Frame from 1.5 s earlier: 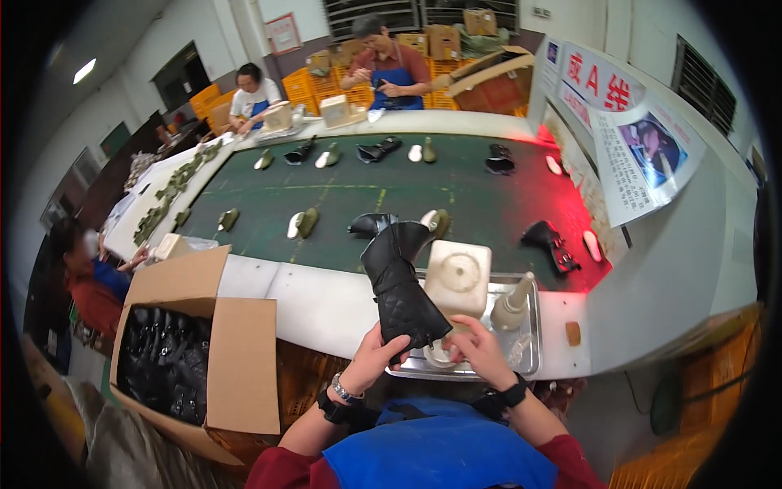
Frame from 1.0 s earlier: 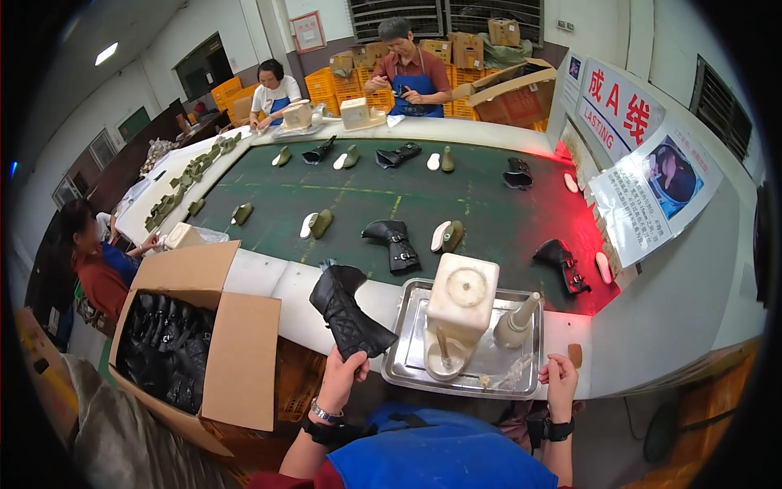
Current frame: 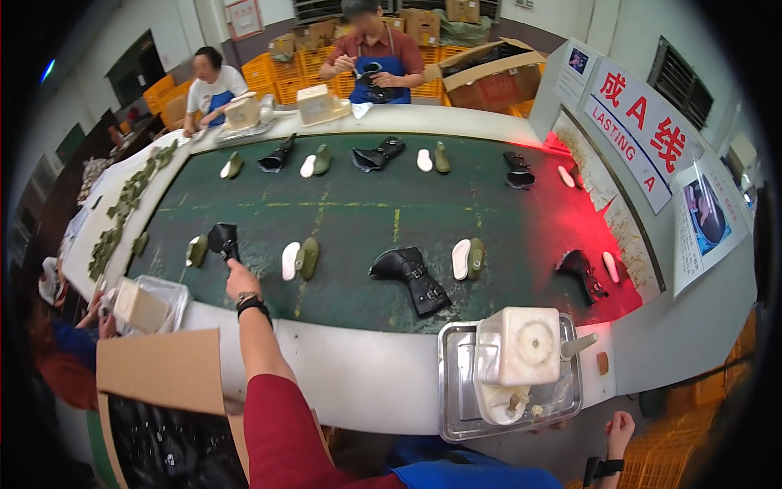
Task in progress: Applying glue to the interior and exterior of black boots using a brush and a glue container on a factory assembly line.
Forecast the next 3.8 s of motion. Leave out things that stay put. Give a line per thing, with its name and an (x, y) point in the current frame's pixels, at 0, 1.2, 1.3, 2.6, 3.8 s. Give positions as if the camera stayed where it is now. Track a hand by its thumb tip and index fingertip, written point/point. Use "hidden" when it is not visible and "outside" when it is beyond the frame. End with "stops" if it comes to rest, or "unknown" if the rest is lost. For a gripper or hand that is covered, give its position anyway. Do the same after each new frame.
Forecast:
black quilted buckle boot: (225, 241) (262, 264) stops
left hand: (239, 270)/(234, 268) (374, 297)/(368, 285) (386, 303)/(380, 288) outside outside/(228, 488)
right hand: (618, 413)/(614, 416) (598, 393)/(593, 389) (595, 392)/(590, 388) (401, 486)/(406, 484) outside/(408, 487)

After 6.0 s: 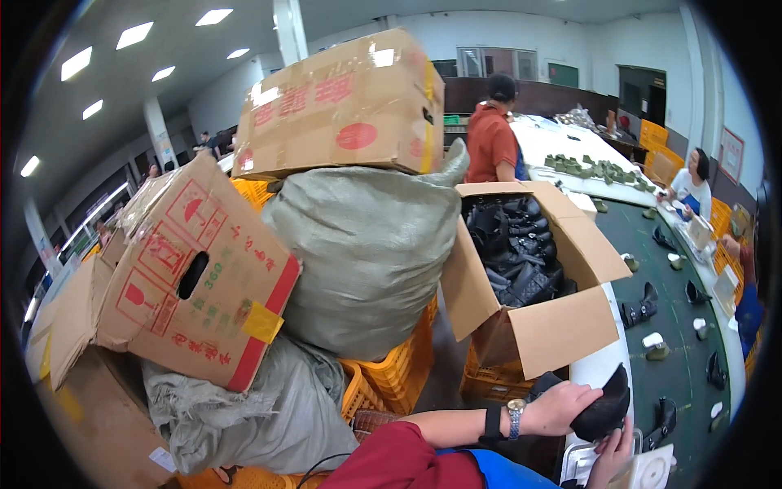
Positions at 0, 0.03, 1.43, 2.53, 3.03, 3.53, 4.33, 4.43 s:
black quilted buckle boot: (595, 408) (597, 409) (623, 432) (606, 424) (591, 450) (593, 451) (606, 452) (605, 453)
wooden glue brush: hidden hidden (620, 481) outside outside (633, 475) (641, 467) (645, 466)
left hand: (578, 423)/(600, 393) (579, 421)/(599, 394) (596, 441)/(629, 420) (585, 422)/(605, 426) (577, 442)/(582, 462) (577, 442)/(590, 460) (587, 448)/(620, 442) (585, 446)/(620, 443)
right hand: (617, 431)/(619, 422) (621, 433)/(626, 421) outside outside outside (625, 478)/(631, 476) (639, 465)/(639, 467) (645, 461)/(644, 464)

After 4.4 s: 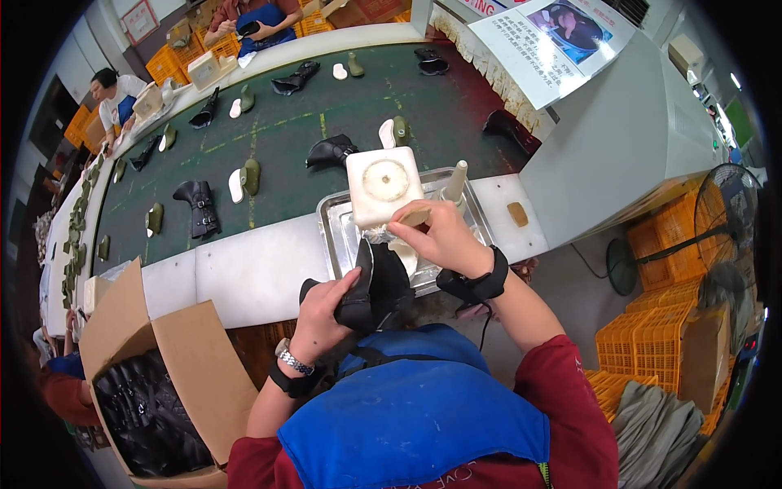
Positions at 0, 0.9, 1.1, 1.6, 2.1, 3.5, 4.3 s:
black quilted buckle boot: (371, 291) (353, 283) (342, 279) (354, 297) (325, 275) hidden (387, 254)
wooden glue brush: (401, 224) (412, 222) (410, 242) (398, 223) (392, 254) hidden (477, 219)
left hand: (361, 314)/(357, 269) (346, 312)/(335, 267) (342, 306)/(324, 261) (352, 329)/(339, 278) (322, 301)/(306, 261) (282, 252)/(266, 226) (393, 293)/(361, 241)
right hand: (393, 229)/(395, 224) (405, 219)/(406, 220) (402, 236)/(404, 239) (384, 226)/(389, 225) (385, 249)/(385, 254) (397, 252)/(405, 258) (468, 217)/(466, 220)

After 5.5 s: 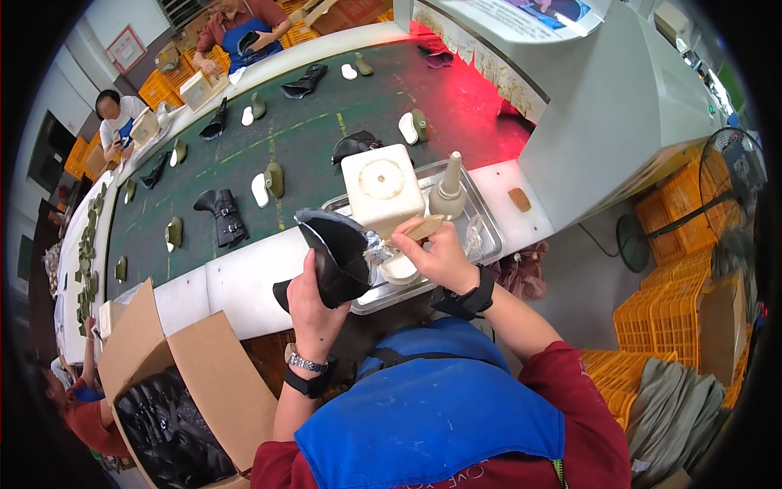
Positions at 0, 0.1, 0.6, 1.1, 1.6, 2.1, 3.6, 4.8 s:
black quilted buckle boot: (334, 259) (333, 260) (325, 261) (303, 273) (313, 263) (295, 290) (339, 325) (304, 264)
wooden glue brush: (407, 236) (406, 236) (406, 231) (379, 274) (388, 268) (403, 253) (350, 270) (411, 231)
left hand: (344, 294)/(310, 250) (345, 295)/(310, 250) (339, 296)/(301, 253) (324, 283)/(280, 259) (321, 291)/(287, 260) (286, 306)/(300, 272) (315, 322)/(347, 294) (313, 295)/(284, 262)
right hand: (393, 239)/(394, 238) (393, 238)/(394, 235) (399, 228)/(399, 231) (367, 274)/(366, 277) (375, 269)/(379, 264) (395, 251)/(405, 253) (339, 286)/(340, 277) (411, 226)/(406, 227)

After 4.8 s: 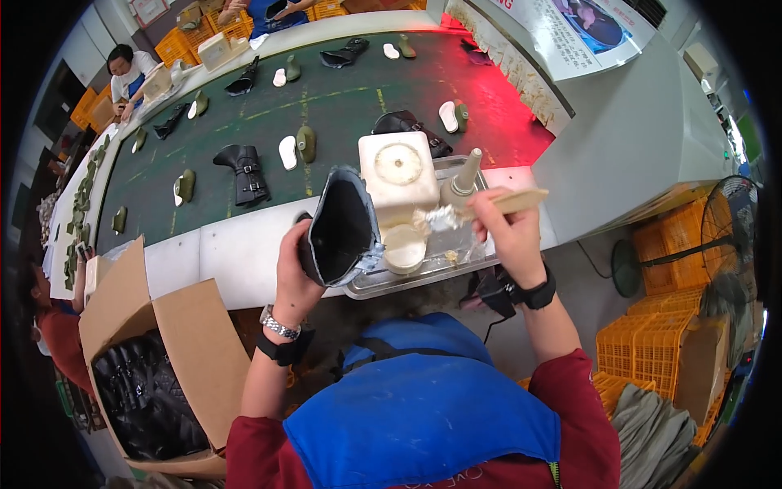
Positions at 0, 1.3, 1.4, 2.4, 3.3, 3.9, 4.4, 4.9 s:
black quilted buckle boot: (338, 232) (279, 263) (273, 266) (317, 250) (144, 178) (163, 206) (163, 213) (163, 213)
wooden glue brush: (479, 209) (421, 238) (418, 239) (390, 252) stops
left hand: (343, 266)/(317, 226) (326, 275)/(281, 257) (323, 278)/(276, 261) (273, 254)/(282, 239) (158, 192)/(145, 198) (189, 221)/(184, 222) (205, 137)/(203, 129) (67, 180)/(58, 175)
right hand: (474, 206)/(467, 206) (419, 233)/(423, 229) (416, 236)/(420, 231) (675, 388)/(693, 414) (548, 194)/(540, 187) (512, 178)/(508, 177) (511, 197)/(516, 220) (442, 275)/(442, 284)

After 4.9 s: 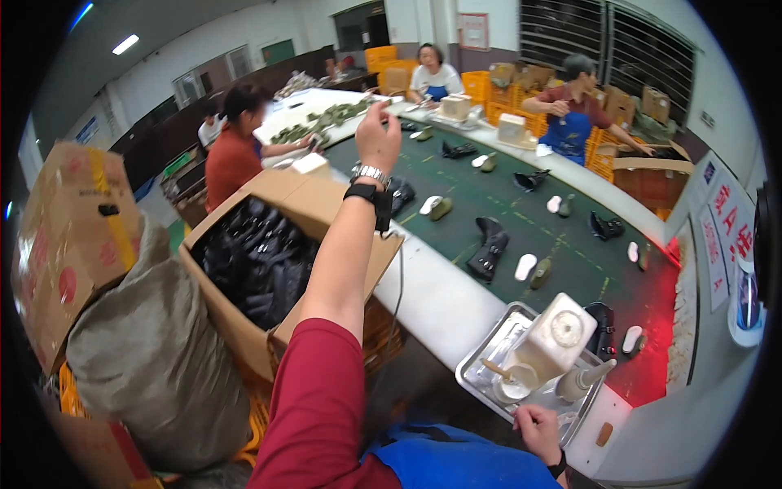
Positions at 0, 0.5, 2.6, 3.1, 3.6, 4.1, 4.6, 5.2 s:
open cardboard box of boots: (269, 263) (269, 263) (303, 263) (289, 269) stops
left hand: (391, 116)/(387, 105) (590, 134)/(589, 120) (283, 322)/(244, 309) (280, 331)/(247, 317) (276, 342)/(248, 328) (319, 354)/(285, 336) (316, 356)/(288, 341) (309, 373)/(302, 372)
right hand: (519, 411)/(512, 417) (549, 428)/(545, 428) (450, 105)/(447, 108) (377, 296)/(340, 263) (358, 289)/(353, 278) (359, 292)/(356, 281) (357, 290)/(357, 278) (355, 282)/(357, 280)

